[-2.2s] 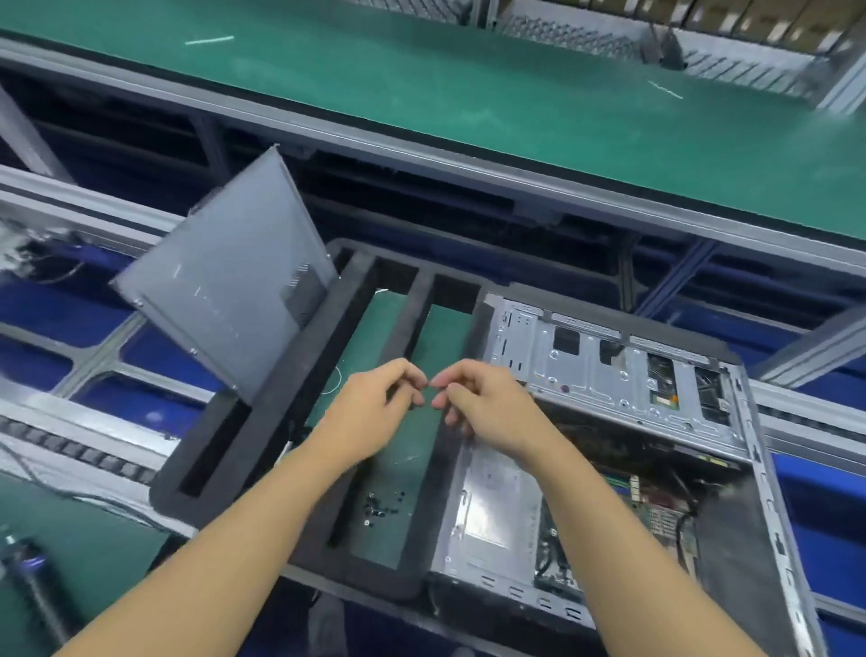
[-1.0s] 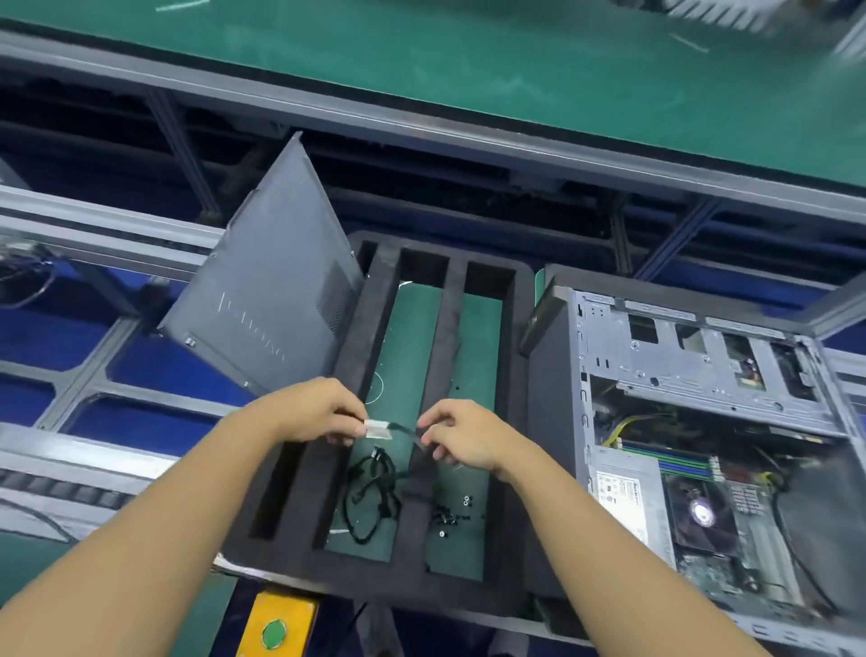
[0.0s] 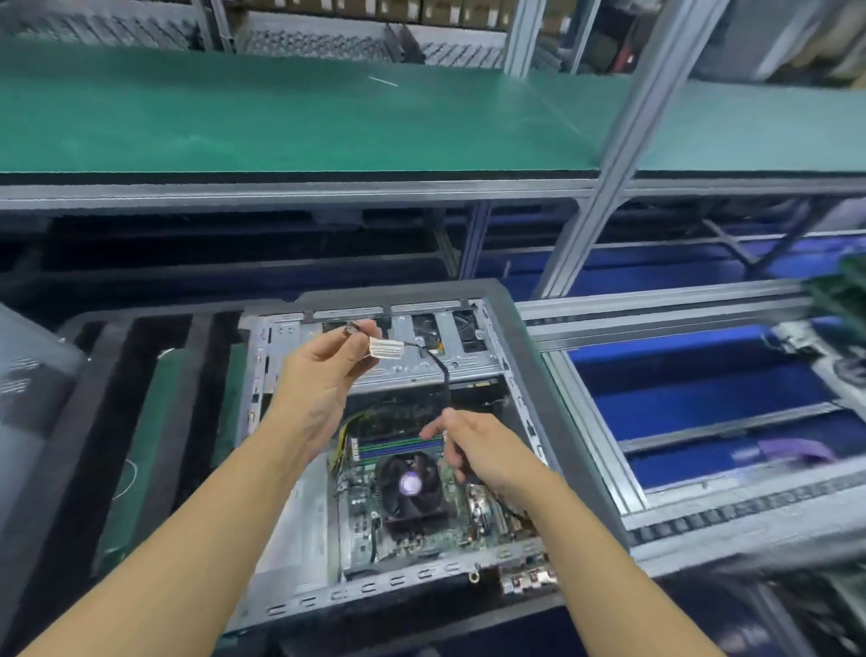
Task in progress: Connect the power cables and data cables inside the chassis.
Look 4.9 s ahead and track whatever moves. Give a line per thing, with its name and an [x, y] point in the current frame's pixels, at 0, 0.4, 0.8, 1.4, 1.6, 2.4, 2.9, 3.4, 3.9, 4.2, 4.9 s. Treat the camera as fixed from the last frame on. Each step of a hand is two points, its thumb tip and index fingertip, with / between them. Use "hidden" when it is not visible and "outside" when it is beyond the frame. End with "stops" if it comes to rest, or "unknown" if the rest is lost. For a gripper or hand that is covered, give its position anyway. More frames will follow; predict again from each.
black data cable with white label: [433, 358] [455, 422] [435, 446] [444, 450] [447, 452] [444, 464] [453, 474] [470, 471] [476, 473] [478, 470] [480, 428]
left hand: [363, 338]/[382, 336] [456, 376]/[441, 364] [442, 376]/[427, 371] [427, 395]/[406, 404] [436, 403]/[413, 412] [451, 422]/[440, 430] [455, 432]/[446, 434] [449, 435]/[447, 436] [454, 428]/[448, 440] [466, 436]/[454, 447] [468, 427]/[467, 446]
right hand: [445, 406]/[423, 441] [455, 464]/[451, 463] [454, 439]/[466, 436] [476, 415]/[470, 406] [472, 416]/[466, 408] [479, 402]/[461, 404] [478, 397]/[461, 406] [501, 488]/[489, 461] [460, 480]/[489, 446] [451, 493]/[449, 443] [463, 429]/[457, 431]

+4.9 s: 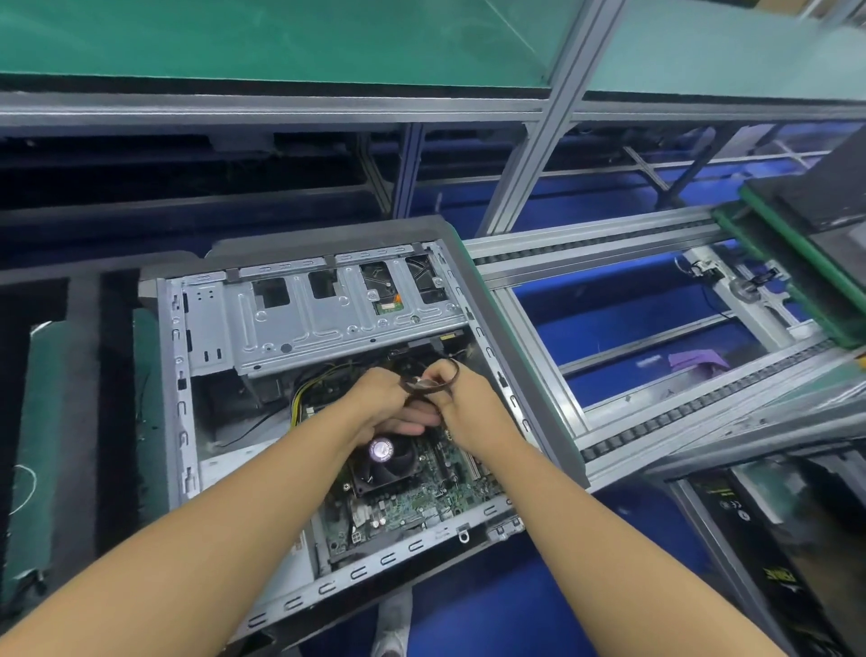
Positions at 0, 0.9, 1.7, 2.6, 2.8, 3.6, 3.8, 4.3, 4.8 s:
black data cable with white label: [447, 385] [463, 407] [460, 415] [462, 417] [461, 420] [457, 413] [437, 422] stops
left hand: [434, 384]/[433, 403] [431, 399]/[421, 396] [364, 403]/[387, 401] [358, 409]/[363, 417] [358, 409]/[363, 415] [352, 397]/[382, 399] [337, 395]/[371, 397] [248, 377]/[278, 374] outside
right hand: [429, 388]/[424, 391] [439, 403]/[432, 398] [463, 392]/[436, 387] [459, 388]/[436, 386] [456, 388]/[437, 385] [461, 418]/[433, 387] [469, 428]/[462, 425] [274, 390]/[261, 410] outside

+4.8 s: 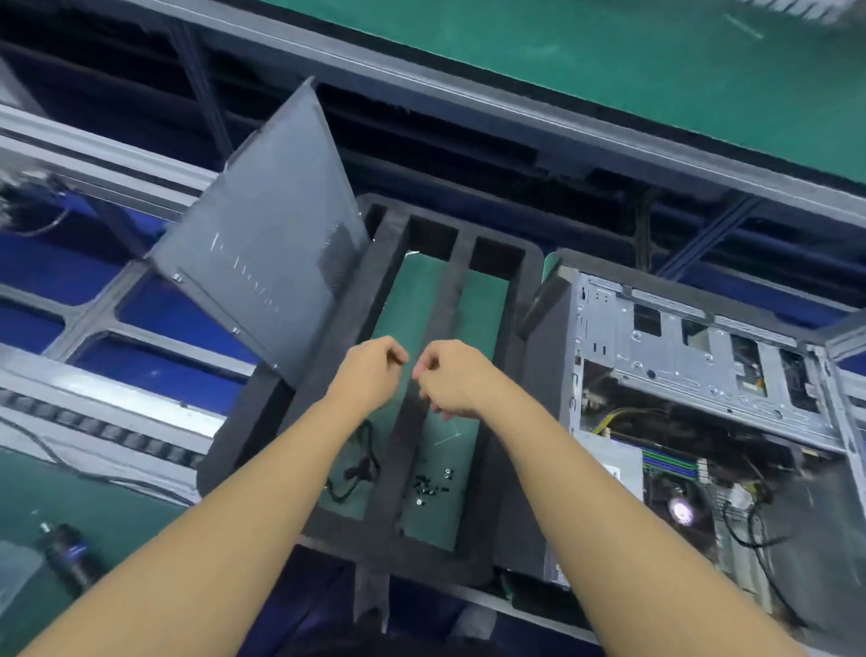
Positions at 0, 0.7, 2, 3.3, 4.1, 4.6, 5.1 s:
black multi-connector power cable: [355, 463] [377, 409] [758, 443] [651, 424] [704, 434] [767, 483] [826, 556]
left hand: [388, 365]/[406, 362] [365, 403]/[379, 401] outside [565, 363]/[539, 386] [691, 397]/[693, 397] [765, 461]/[717, 452] [826, 508]/[835, 520]
right hand: [434, 371]/[421, 382] [440, 380]/[423, 384] [836, 472]/[795, 429] [756, 448]/[768, 429] [761, 466]/[764, 450] [761, 487]/[770, 474] [824, 484]/[815, 488]

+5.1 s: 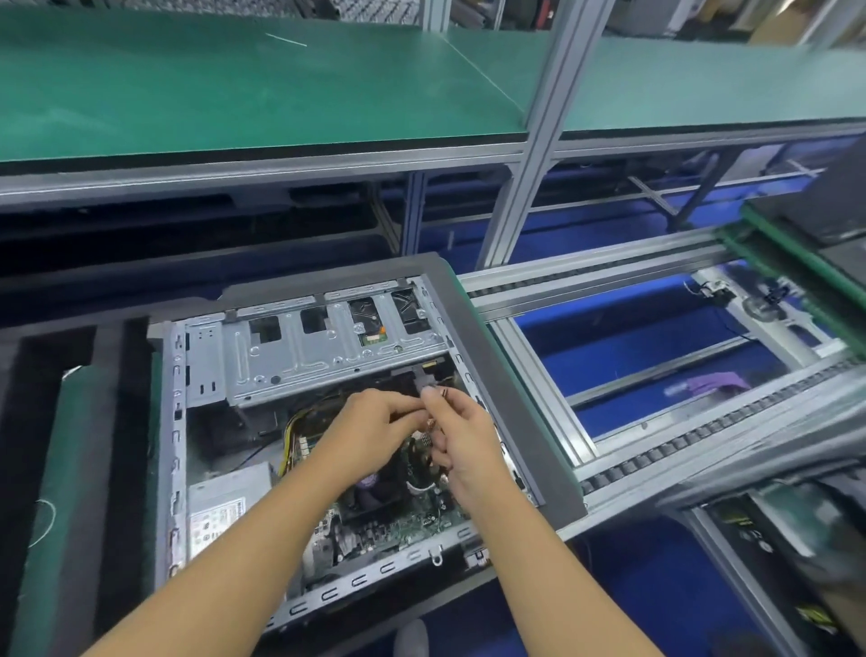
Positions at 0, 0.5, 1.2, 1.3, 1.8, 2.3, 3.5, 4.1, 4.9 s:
black multi-connector power cable: [419, 454] [411, 437] [418, 434] [417, 435] [415, 434] [412, 432] [412, 432] [420, 429] [422, 477]
left hand: [426, 409]/[439, 413] [422, 390]/[426, 395] [432, 381]/[429, 383] [432, 382]/[429, 383] [425, 381]/[424, 385] [425, 380]/[423, 386] [426, 380]/[423, 386] [418, 410]/[424, 418] [429, 449]/[433, 461]
right hand: [420, 390]/[416, 398] [436, 384]/[427, 397] [430, 380]/[431, 379] [425, 380]/[426, 379] [418, 381]/[416, 383] [423, 377]/[422, 381] [429, 373]/[421, 384] [453, 409]/[444, 401] [399, 401]/[401, 385]

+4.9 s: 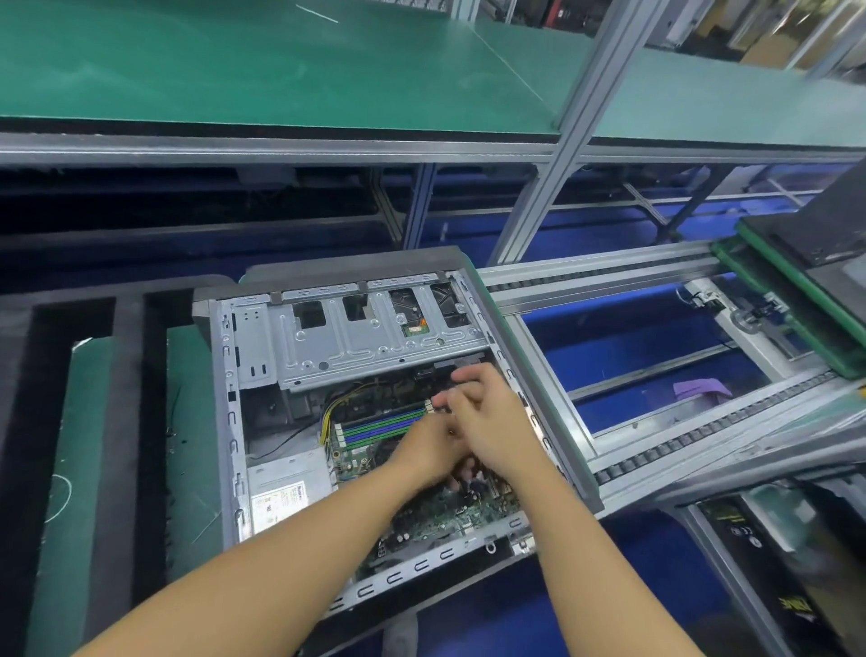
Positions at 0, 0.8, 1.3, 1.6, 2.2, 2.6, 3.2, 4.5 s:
black multi-connector power cable: [467, 467] [467, 434] [453, 463] [479, 416] [485, 426] stops
left hand: [470, 440]/[472, 452] [471, 448]/[456, 439] [465, 483]/[445, 486] [401, 445]/[392, 450] [362, 427]/[354, 440] [370, 427]/[359, 441] [376, 419]/[368, 431] [378, 395]/[379, 419]
right hand: [449, 393]/[450, 377] [441, 359]/[421, 348] [409, 405]/[404, 404] [402, 403]/[407, 410] [404, 400]/[408, 411] [401, 397]/[405, 412] [400, 398]/[403, 408] [390, 409]/[387, 408]

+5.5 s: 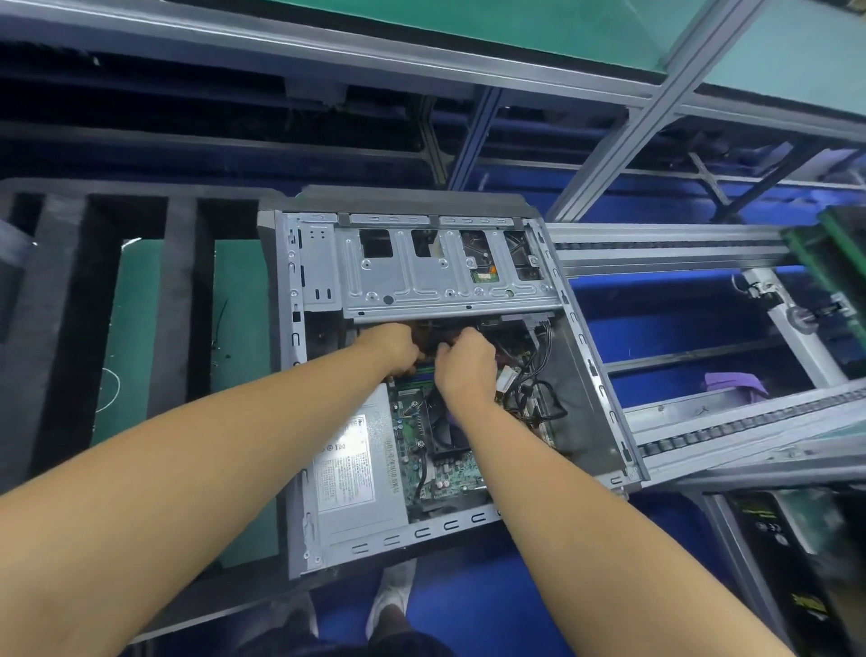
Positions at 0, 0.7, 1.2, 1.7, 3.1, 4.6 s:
left hand: [417, 351]/[414, 362] [404, 364]/[411, 349] [405, 363]/[410, 355] [410, 364]/[411, 353] [408, 370]/[413, 359] [401, 372]/[405, 382]

